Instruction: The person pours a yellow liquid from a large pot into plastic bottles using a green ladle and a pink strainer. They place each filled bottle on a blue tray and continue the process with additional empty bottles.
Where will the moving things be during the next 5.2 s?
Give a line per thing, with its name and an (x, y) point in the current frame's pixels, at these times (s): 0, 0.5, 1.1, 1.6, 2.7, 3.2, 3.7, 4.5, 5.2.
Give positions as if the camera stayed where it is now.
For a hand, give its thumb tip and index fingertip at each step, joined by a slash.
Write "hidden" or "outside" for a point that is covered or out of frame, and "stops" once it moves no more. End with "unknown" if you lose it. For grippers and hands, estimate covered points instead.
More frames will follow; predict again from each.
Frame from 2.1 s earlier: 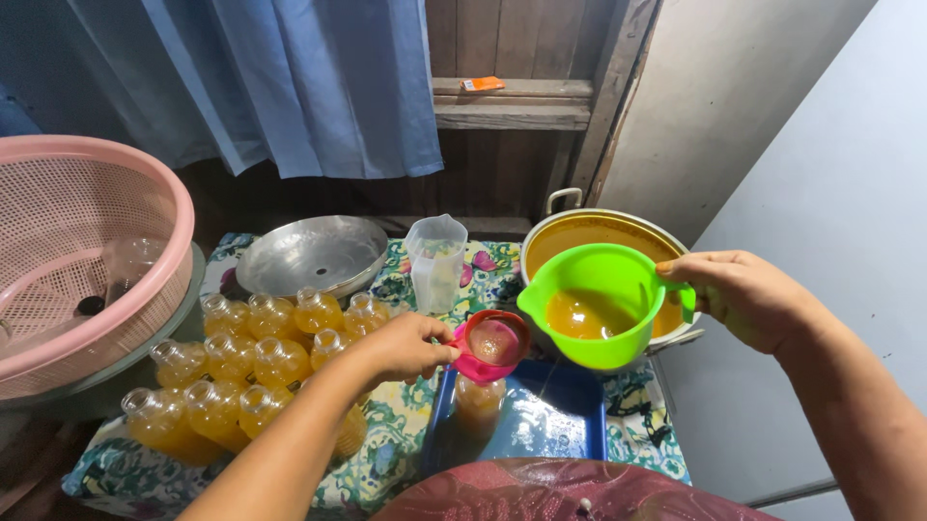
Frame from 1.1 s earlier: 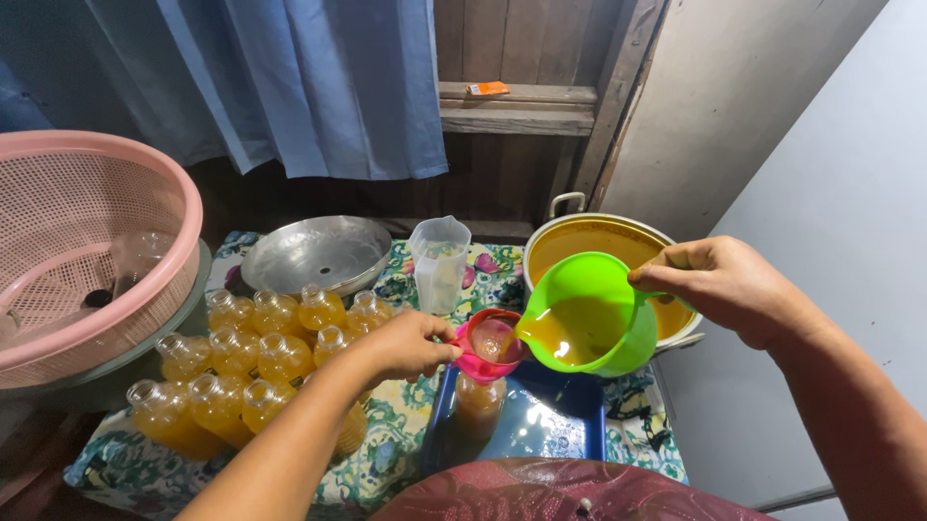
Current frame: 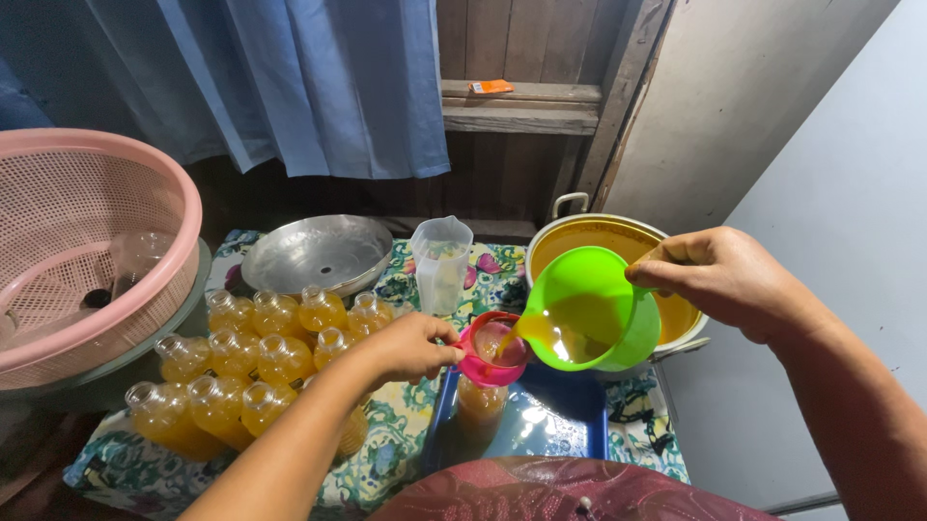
green plastic ladle cup: (589, 308) (588, 305) (585, 303) (587, 304) (625, 302) (604, 317) stops
small red strainer with handle: (495, 342) (495, 340) (496, 340) (496, 341) (500, 337) (496, 349) (494, 355) (575, 409) (509, 403)
pink plastic funnel: (491, 363) (490, 363) (490, 363) (491, 364) (491, 364) (491, 360) (490, 362) (573, 414) (552, 399)
clear plastic bottle: (481, 404) (481, 404) (481, 404) (481, 404) (481, 404) (481, 404) (481, 404) (480, 403) (449, 353)
left hand: (462, 354)/(460, 357) (462, 354)/(459, 358) (462, 354)/(459, 359) (462, 356)/(460, 359) (463, 354)/(459, 357) (459, 368)/(451, 361) (458, 384)/(453, 387) (490, 399)/(490, 360) (449, 337)/(444, 317)
right hand: (632, 267)/(641, 276) (629, 262)/(639, 271) (624, 262)/(633, 268) (624, 262)/(635, 270) (652, 312)/(648, 322) (608, 352)/(611, 368) (522, 358)/(521, 362) (597, 423)/(601, 416) (553, 420)/(561, 419)

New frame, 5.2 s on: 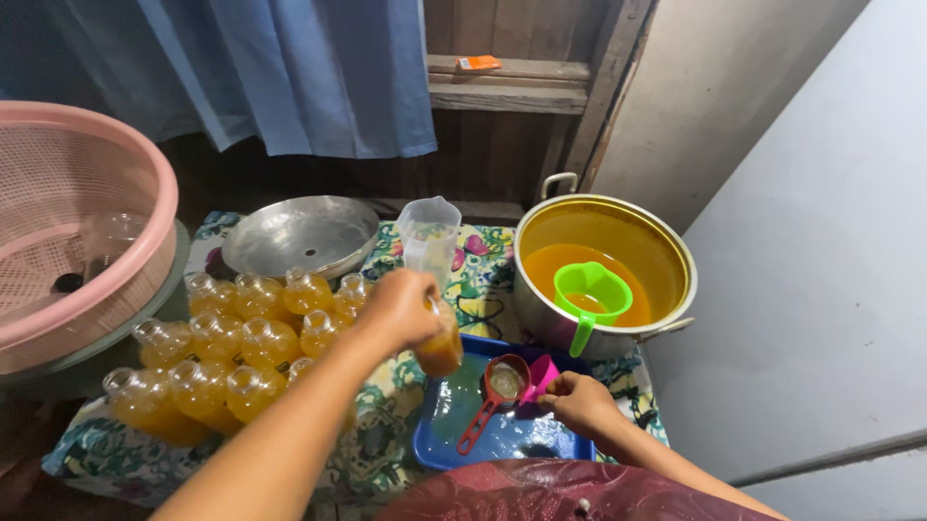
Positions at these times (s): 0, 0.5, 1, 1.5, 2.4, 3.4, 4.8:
clear plastic bottle: (437, 336) (374, 371) (378, 399) (379, 402) (361, 382) stops
clear plastic bottle: hidden hidden hidden hidden (98, 253) (27, 197) (483, 341)
left hand: (437, 320)/(432, 300) (377, 348)/(371, 336) (381, 380)/(380, 364) (390, 356)/(386, 339) (140, 292)/(144, 267) (119, 200)/(74, 141) (503, 323)/(485, 292)
right hand: (540, 399)/(548, 398) (507, 378)/(511, 377) (500, 379)/(504, 380) (479, 376)/(486, 368) (274, 294)/(270, 276) (248, 257)/(247, 257) (525, 388)/(525, 349)

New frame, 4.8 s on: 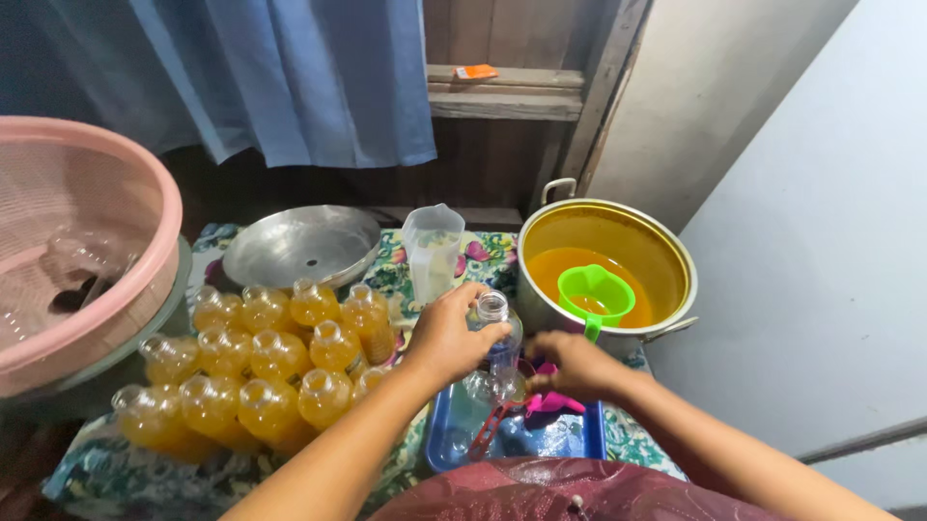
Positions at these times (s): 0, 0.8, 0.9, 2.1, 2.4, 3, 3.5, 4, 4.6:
small red strainer with handle: (510, 386) (537, 379) (540, 378) (525, 325) (524, 325) (507, 332) (510, 343) (504, 342) (502, 338)
pink plastic funnel: (550, 397) hidden hidden (511, 332) (511, 333) (499, 345) stops
clear plastic bottle: (494, 347) (468, 376) (471, 376) (493, 399) stops
left hand: (507, 328)/(488, 298) (478, 356)/(459, 331) (481, 357)/(461, 333) (490, 362)/(493, 355) (452, 363)/(456, 377) (485, 371)/(480, 388) (482, 380)/(479, 395) (472, 378)/(469, 393) (465, 369)/(462, 385)
right hand: (529, 392)/(527, 353) (544, 411)/(530, 404) (552, 409)/(540, 404) (526, 356)/(524, 338) (530, 366)/(522, 348) (572, 341)/(583, 332) (585, 325)/(583, 337) (565, 331)/(586, 316) (620, 302)/(621, 287)

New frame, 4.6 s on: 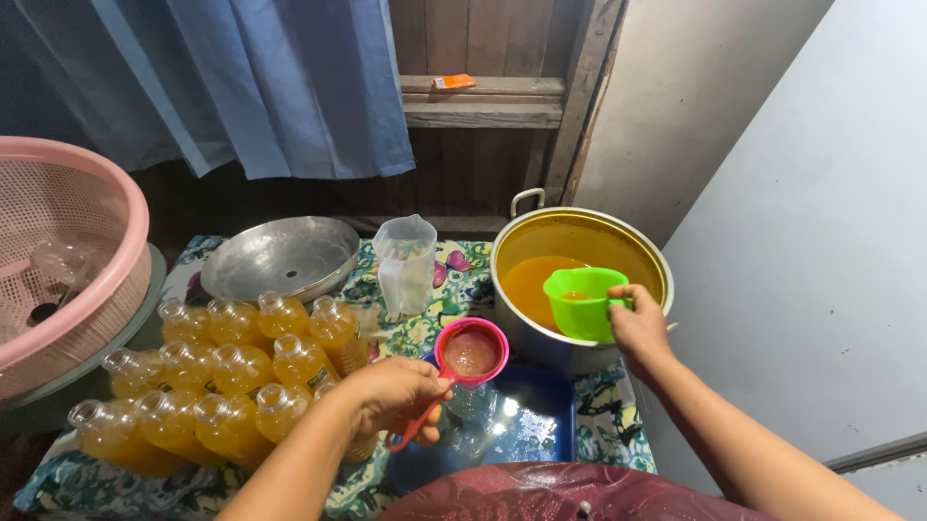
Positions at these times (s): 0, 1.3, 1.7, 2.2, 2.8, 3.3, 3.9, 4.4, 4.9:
green plastic ladle cup: (585, 302) (558, 313) (557, 318) (568, 317) (573, 316) (573, 321) (569, 319) (553, 321) (545, 325)
small red strainer with handle: (471, 350) (472, 362) (466, 365) (465, 361) (465, 362) (463, 361) (461, 364) stops
pink plastic funnel: (471, 356) (479, 371) (479, 377) (485, 374) (479, 374) (477, 375) (473, 374) (468, 378) (465, 378)
left hand: (447, 380)/(444, 397) (445, 377)/(447, 391) (452, 378)/(452, 392) (464, 366)/(462, 380) (460, 368)/(460, 385) stops
right hand: (611, 311)/(612, 295) (579, 268)/(589, 263) (581, 273)/(592, 266) (594, 271)/(604, 263) (594, 270)/(603, 261) (594, 274)/(602, 265) (585, 274)/(595, 261) (568, 280)/(576, 261) (557, 284)/(566, 263)

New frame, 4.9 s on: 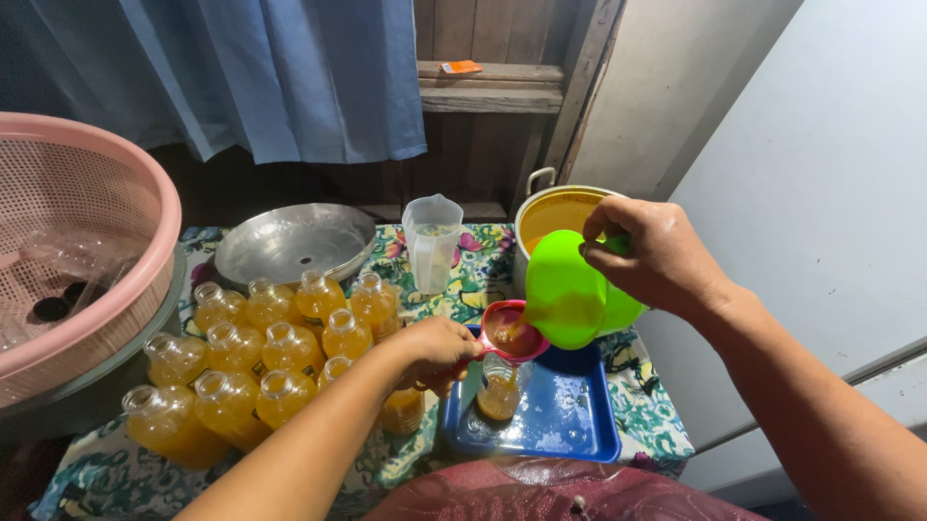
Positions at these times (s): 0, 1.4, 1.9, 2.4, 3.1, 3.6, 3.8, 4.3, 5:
green plastic ladle cup: (579, 289) (594, 270) (629, 247) (606, 229) (578, 270) (584, 298) (586, 295) (592, 283) (572, 275)
large metal pot: (587, 253) (587, 253) (587, 253) (587, 253) (560, 273) (566, 275) (571, 266) (567, 254) (565, 258)
left hand: (478, 349)/(476, 363) (474, 339)/(469, 348) (447, 265)/(439, 269) (519, 263)/(516, 270) (491, 267)/(472, 273) (497, 298)/(498, 292) (500, 278)/(499, 275) (492, 244)/(492, 242) (478, 242)/(481, 229)
right hand: (587, 251)/(594, 232) (636, 224)/(637, 224) (679, 222)/(683, 222) (644, 212)/(643, 208) (594, 283)/(589, 273) (593, 299)/(597, 286) (595, 301)/(598, 285) (600, 293)/(599, 276) (594, 305)/(576, 296)

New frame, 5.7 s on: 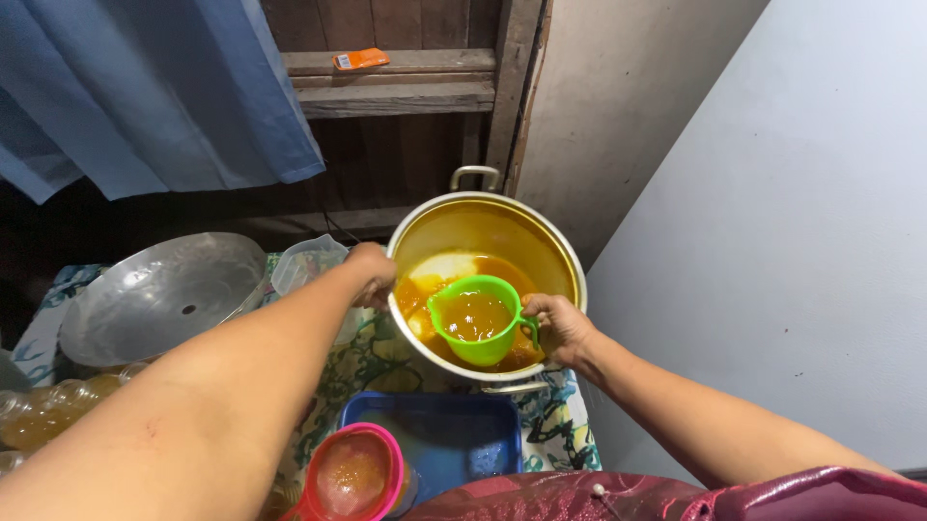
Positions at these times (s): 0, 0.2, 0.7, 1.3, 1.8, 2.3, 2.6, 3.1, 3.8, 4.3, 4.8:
green plastic ladle cup: (477, 318) (486, 296) (504, 287) (488, 287) (469, 326) (477, 334) (480, 332) (490, 337) (508, 341) (512, 339) (516, 339)
small red strainer with handle: (350, 473) (350, 473) (350, 473) (350, 473) (353, 468) (363, 449) (363, 469) (347, 485) (343, 494) (342, 497) (343, 503)
pink plastic funnel: (368, 472) (368, 472) (368, 472) (368, 472) (368, 472) (368, 472) (370, 481) (353, 508) (347, 519) outside outside
large metal pot: (485, 288) (472, 293) (469, 292) (472, 302) stops
left hand: (393, 283)/(400, 276) (388, 289)/(387, 286) (390, 285)/(382, 286) (357, 311)/(353, 310) (325, 430)/(301, 373) (316, 408)/(312, 386) (343, 402)/(340, 381) (353, 395)/(347, 380) (356, 395)/(353, 378) stops
right hand: (523, 312)/(526, 305) (538, 293)/(541, 286) (558, 287)/(558, 277) (559, 283)/(556, 265) (549, 302)/(549, 285) (553, 305)/(551, 290) (554, 299)/(552, 285) (563, 300)/(561, 288) (581, 307)/(580, 294) (581, 304)/(583, 292) (585, 301)/(587, 289)

